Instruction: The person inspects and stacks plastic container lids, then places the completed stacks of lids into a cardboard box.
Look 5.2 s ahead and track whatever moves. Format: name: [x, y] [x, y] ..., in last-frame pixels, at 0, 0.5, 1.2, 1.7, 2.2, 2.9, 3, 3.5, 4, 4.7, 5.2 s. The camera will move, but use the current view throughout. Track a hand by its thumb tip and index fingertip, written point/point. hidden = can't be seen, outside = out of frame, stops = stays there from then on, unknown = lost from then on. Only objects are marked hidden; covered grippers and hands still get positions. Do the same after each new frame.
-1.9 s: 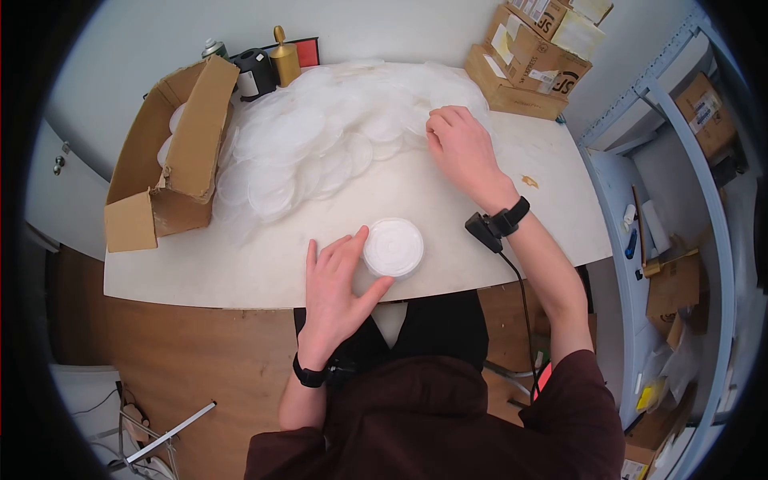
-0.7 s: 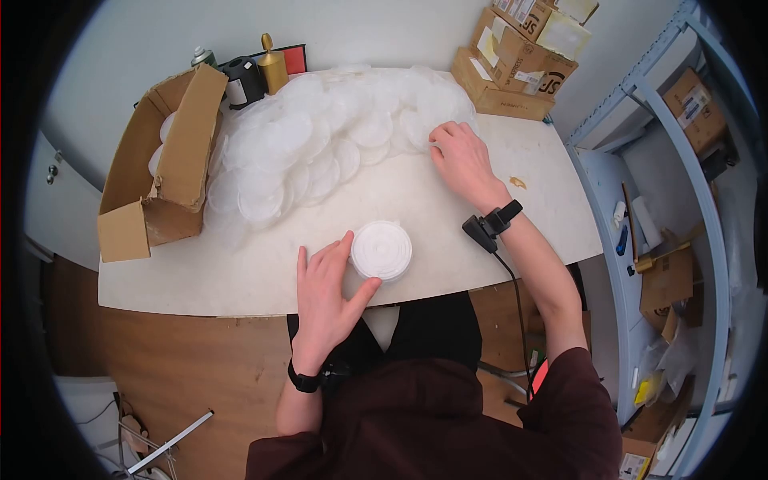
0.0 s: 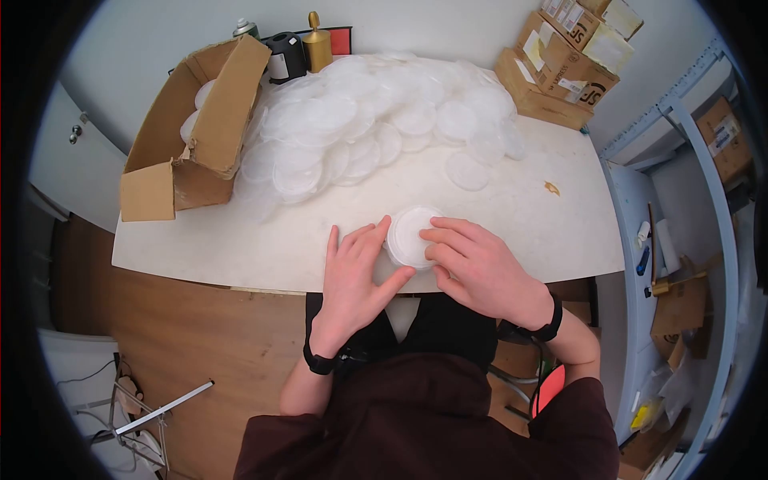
stack of translucent plastic lids: [415, 239] [415, 246] [414, 249] [406, 266] [165, 81] [178, 157] stops
left hand: [406, 271]/[386, 218] [408, 272]/[380, 215] [407, 274]/[374, 224] [400, 298]/[363, 237] [230, 239]/[208, 216] [245, 236]/[231, 215] [246, 236]/[232, 216] [244, 233]/[229, 215] [190, 273]/[176, 246] unknown
right hand: [441, 266]/[436, 257] [435, 262]/[433, 234] [426, 271]/[426, 225] [415, 288]/[407, 224] [156, 83]/[173, 58] [175, 142]/[180, 137] [192, 151]/[202, 151] [179, 90]/[192, 86] [446, 263]/[447, 255] [448, 265]/[451, 267] [449, 265]/[451, 267]

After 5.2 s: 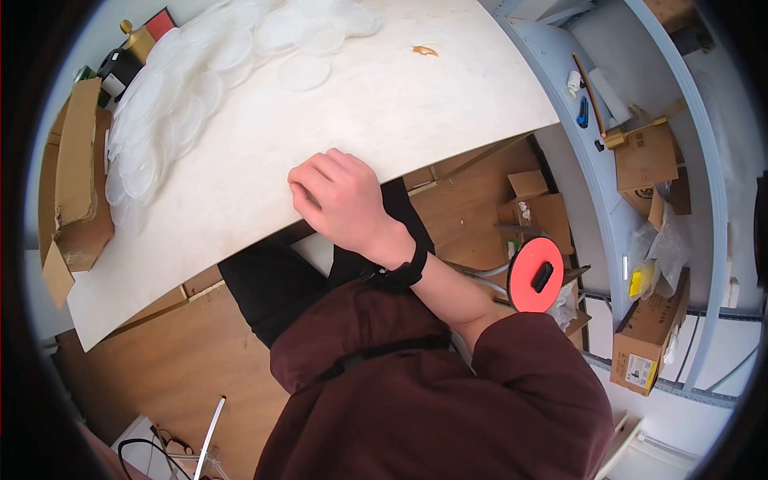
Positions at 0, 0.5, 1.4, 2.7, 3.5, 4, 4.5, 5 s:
translucent plastic lid: hidden hidden [270, 123] [259, 190] hidden hidden hidden hidden
translucent plastic lid: [304, 72] [304, 72] [304, 72] [255, 184] [266, 185] [266, 185] hidden hidden
translucent plastic lid: hidden [276, 30] [276, 30] [276, 30] [278, 36] [274, 47] [266, 183] [269, 182]
right hand: [299, 184]/[299, 185] [300, 187]/[299, 186] [294, 138]/[289, 132] [288, 209]/[275, 198] [300, 48]/[292, 43] [295, 59]/[290, 53] [289, 204]/[277, 197] [366, 32]/[364, 25]

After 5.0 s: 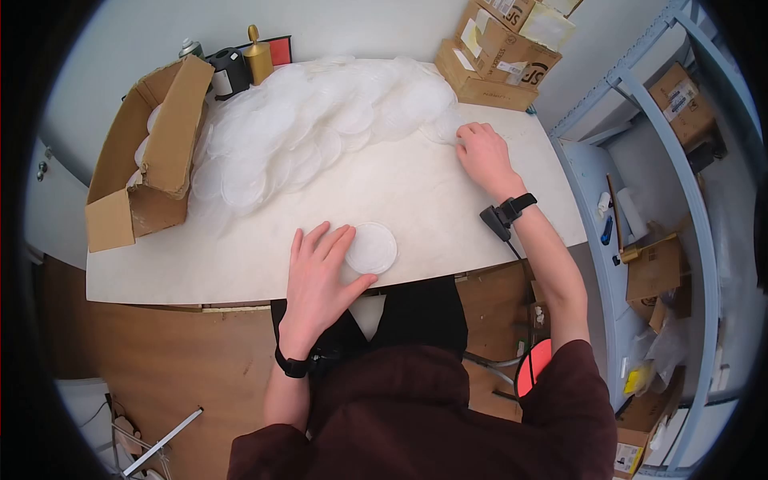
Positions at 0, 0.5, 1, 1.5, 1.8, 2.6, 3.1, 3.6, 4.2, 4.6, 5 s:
translucent plastic lid: [449, 127] [426, 166] [368, 247] [369, 245] [369, 245] hidden hidden hidden hidden hidden hidden
translucent plastic lid: hidden [443, 133] [443, 133] [456, 130] [418, 175] [371, 268] [350, 243] [355, 243] hidden hidden hidden
translucent plastic lid: hidden hidden hidden [454, 130] [422, 175] [364, 270] [362, 306] [308, 291] [363, 239] stops
left hand: [370, 275]/[351, 229] [369, 278]/[340, 219] [371, 277]/[345, 222] [368, 277]/[348, 226] [369, 274]/[343, 225] [328, 296]/[337, 285] [340, 296]/[313, 252] [286, 273]/[267, 241] [352, 225]/[360, 204] [362, 236]/[367, 217] [358, 236]/[357, 211]
right hand: [462, 144]/[461, 137] [442, 194]/[443, 185] [396, 268]/[390, 256] [468, 148]/[468, 144] [443, 204]/[446, 197] [399, 298]/[400, 289] [384, 268]/[384, 262] [382, 274]/[376, 263] [394, 270]/[395, 233] [409, 250]/[409, 217] [453, 144]/[452, 142]

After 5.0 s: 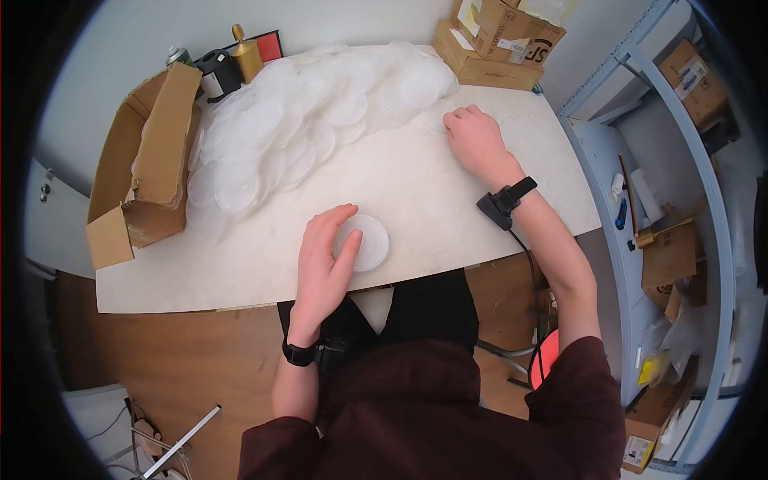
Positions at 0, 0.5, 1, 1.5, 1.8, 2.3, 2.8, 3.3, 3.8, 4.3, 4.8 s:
translucent plastic lid: [442, 121] [385, 240] [369, 285] [387, 236] [357, 241] hidden hidden hidden hidden hidden hidden
translucent plastic lid: [439, 121] [369, 244] [355, 288] [273, 270] [271, 272] [325, 258] [356, 241] [354, 241] [354, 241] hidden hidden
translucent plastic lid: hidden hidden hidden hidden hidden hidden hidden [420, 104] [423, 117] [355, 233] [353, 242]
left hand: [354, 235]/[352, 208] [385, 283]/[373, 255] [370, 331]/[359, 322] [259, 303]/[266, 296] [247, 304]/[249, 297] [285, 272]/[286, 246] [337, 250]/[335, 233] [351, 263]/[328, 232] [358, 271]/[326, 228] [357, 272]/[310, 216] [362, 276]/[326, 223]
right hand: [455, 129]/[453, 127] [400, 278]/[399, 270] [381, 325]/[379, 315] [405, 269]/[404, 262] [381, 272]/[375, 264] [372, 282]/[366, 242] [379, 261]/[383, 224] [424, 122]/[424, 111] [432, 132]/[433, 128] [391, 243]/[388, 233] [378, 264]/[373, 255]

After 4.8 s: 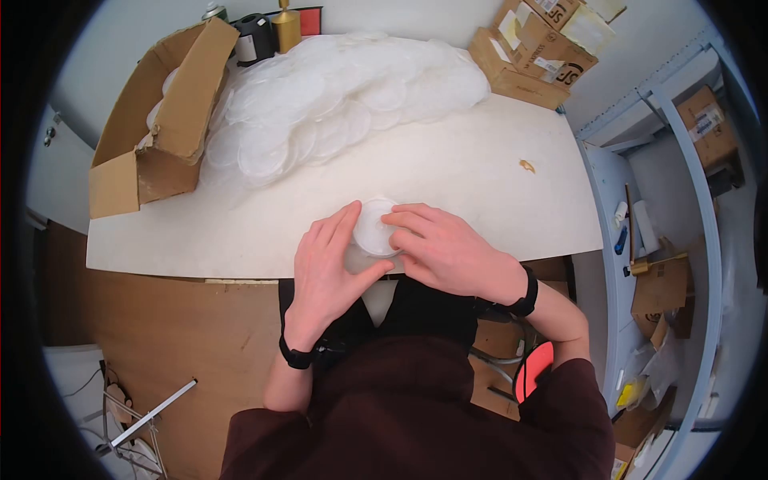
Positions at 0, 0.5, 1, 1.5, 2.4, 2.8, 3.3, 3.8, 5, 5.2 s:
translucent plastic lid: hidden [449, 98] [382, 220] [381, 226] [384, 225] [384, 225] [384, 225] hidden hidden hidden
translucent plastic lid: hidden hidden hidden hidden [482, 98] [487, 100] [467, 137] [382, 224] stops
right hand: [404, 251]/[402, 241] [463, 108]/[462, 103] [423, 225]/[424, 218] [407, 255]/[402, 243] [486, 127]/[489, 120] [492, 116]/[498, 109] [485, 125]/[490, 115] [390, 203]/[389, 191] [467, 110]/[469, 104] [473, 113]/[473, 110]

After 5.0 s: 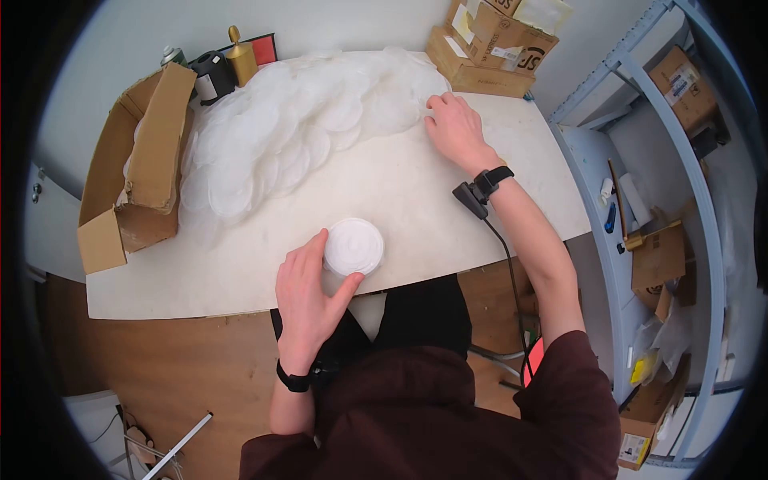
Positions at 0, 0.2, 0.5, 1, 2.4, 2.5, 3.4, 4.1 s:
translucent plastic lid: hidden hidden [430, 91] [432, 94] [355, 245] [355, 245] hidden hidden
translucent plastic lid: hidden hidden hidden hidden [431, 91] [432, 91] [344, 243] [348, 242]
right hand: [426, 115]/[428, 108] [434, 116]/[435, 113] [437, 121]/[437, 117] [441, 121]/[444, 117] [440, 106]/[442, 104] [442, 107]/[441, 103] [385, 254]/[381, 246] [374, 277]/[372, 262]

